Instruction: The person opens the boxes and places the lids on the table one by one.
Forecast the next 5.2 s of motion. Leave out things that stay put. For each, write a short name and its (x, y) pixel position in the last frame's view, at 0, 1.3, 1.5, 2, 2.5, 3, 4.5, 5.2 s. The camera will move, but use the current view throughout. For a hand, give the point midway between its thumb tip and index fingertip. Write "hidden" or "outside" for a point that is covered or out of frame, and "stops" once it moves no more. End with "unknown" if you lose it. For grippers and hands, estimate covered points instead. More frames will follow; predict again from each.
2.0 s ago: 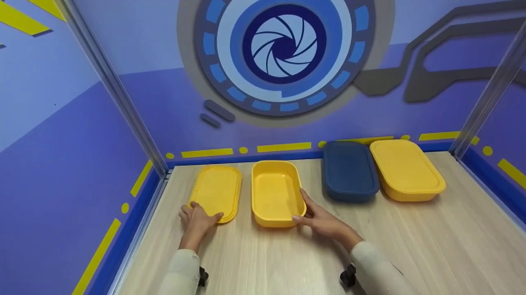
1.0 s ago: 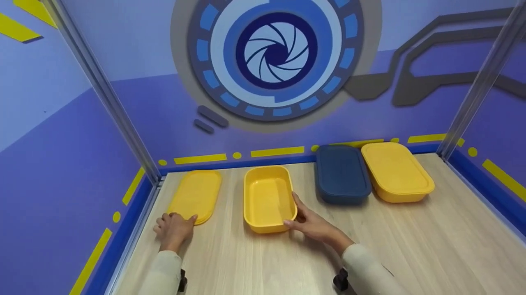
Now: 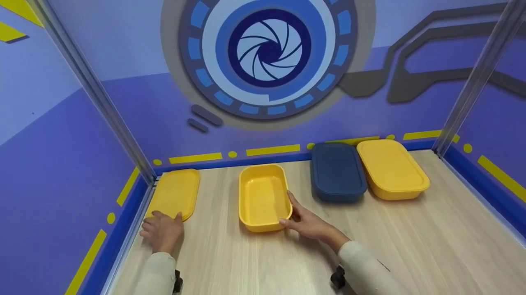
open yellow box: (265, 197) (249, 197) (233, 195) (212, 192) stops
dark blue lidded box: (338, 171) (338, 171) (338, 171) (338, 171) (338, 171) (338, 171) (326, 196) (328, 195)
left hand: (172, 216) (227, 217) (212, 216) (192, 214) (190, 209) (230, 203) (262, 211) (265, 216)
right hand: (288, 207) (318, 216) (318, 214) (327, 209) (341, 187) (340, 184) (340, 209) (347, 213)

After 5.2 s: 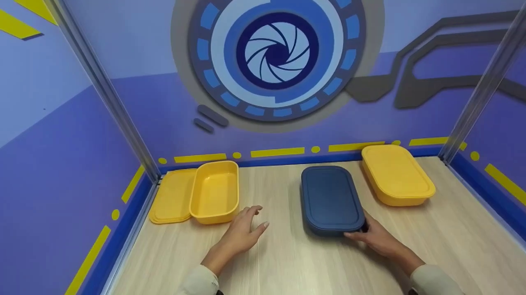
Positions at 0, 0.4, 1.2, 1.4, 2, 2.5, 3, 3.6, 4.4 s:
left hand: (268, 218) (278, 219) (338, 219) (345, 221) (348, 221) stops

